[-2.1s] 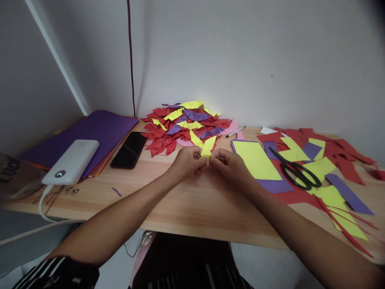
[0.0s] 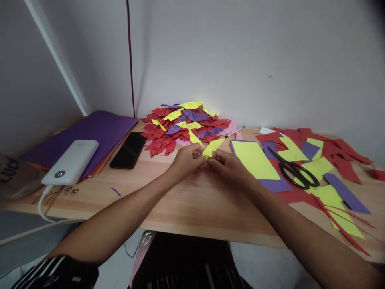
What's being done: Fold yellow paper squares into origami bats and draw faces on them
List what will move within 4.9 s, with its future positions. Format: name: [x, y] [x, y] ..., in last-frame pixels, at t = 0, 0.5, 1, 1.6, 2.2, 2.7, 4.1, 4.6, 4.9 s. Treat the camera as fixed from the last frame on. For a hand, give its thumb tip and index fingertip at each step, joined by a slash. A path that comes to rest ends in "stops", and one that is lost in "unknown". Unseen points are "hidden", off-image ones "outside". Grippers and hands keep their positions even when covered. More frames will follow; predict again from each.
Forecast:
right hand: [209, 161]/[210, 165] [209, 161]/[210, 165] [210, 161]/[209, 165] [210, 161]/[208, 165] [210, 161]/[209, 165] [210, 161]/[209, 167] [213, 153]/[218, 159] stops

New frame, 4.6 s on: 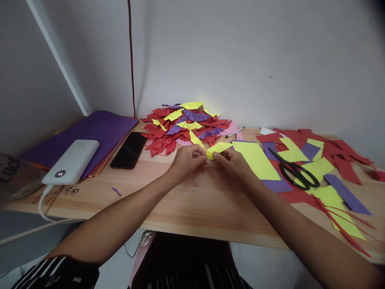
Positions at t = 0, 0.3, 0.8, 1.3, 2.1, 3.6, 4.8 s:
partly folded yellow origami paper: [217, 149] [217, 148] [215, 148] [215, 149] [210, 152] [211, 156] [211, 157]
left hand: [207, 159]/[206, 157] [205, 157]/[205, 156] [205, 156]/[203, 156] [207, 152]/[203, 152] [208, 153]/[206, 154] [208, 161]/[214, 147] [206, 155]/[213, 152]
right hand: [213, 153]/[218, 160] [215, 151]/[219, 160] [219, 147]/[217, 156] [214, 151]/[214, 160] [215, 152]/[215, 157] [215, 150]/[213, 162] [213, 153]/[216, 165]

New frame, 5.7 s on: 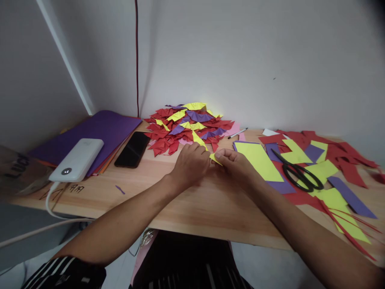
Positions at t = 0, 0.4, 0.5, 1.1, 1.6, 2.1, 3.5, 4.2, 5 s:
left hand: [209, 158]/[207, 160] [207, 158]/[206, 159] [207, 159]/[205, 161] [207, 160]/[205, 167] [210, 160]/[204, 169] [212, 159]/[211, 161] [212, 156]/[209, 159] [207, 158]/[208, 161] [205, 151]/[206, 153]
right hand: [214, 156]/[216, 162] [214, 157]/[214, 151] [213, 158]/[212, 152] [213, 158]/[210, 155] [215, 156]/[215, 157] [217, 155]/[217, 157] [217, 155]/[216, 159] [218, 157]/[216, 160] [224, 152]/[220, 151]

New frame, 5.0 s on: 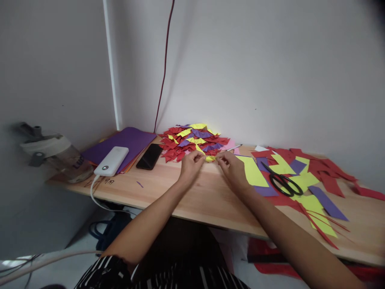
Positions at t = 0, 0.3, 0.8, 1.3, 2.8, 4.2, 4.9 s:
right hand: [219, 160]/[216, 159] [215, 161]/[213, 162] [211, 164]/[208, 164] [214, 160]/[213, 161] stops

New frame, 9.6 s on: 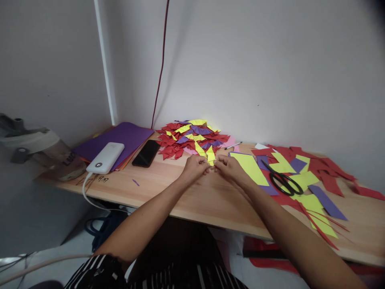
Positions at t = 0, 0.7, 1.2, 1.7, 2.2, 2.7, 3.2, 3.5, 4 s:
left hand: [209, 165]/[208, 169] [209, 163]/[207, 167] [208, 159]/[206, 162] [208, 160]/[206, 161] [209, 160]/[206, 162] [211, 160]/[209, 161] [204, 158]/[204, 159] [202, 157]/[201, 158] [207, 160]/[207, 162]
right hand: [214, 162]/[217, 168] [212, 163]/[217, 166] [212, 161]/[216, 161] [213, 159]/[216, 156] [212, 161]/[214, 159] [213, 160]/[214, 158] [213, 161]/[213, 163] [213, 159]/[216, 155] [213, 159]/[212, 160]

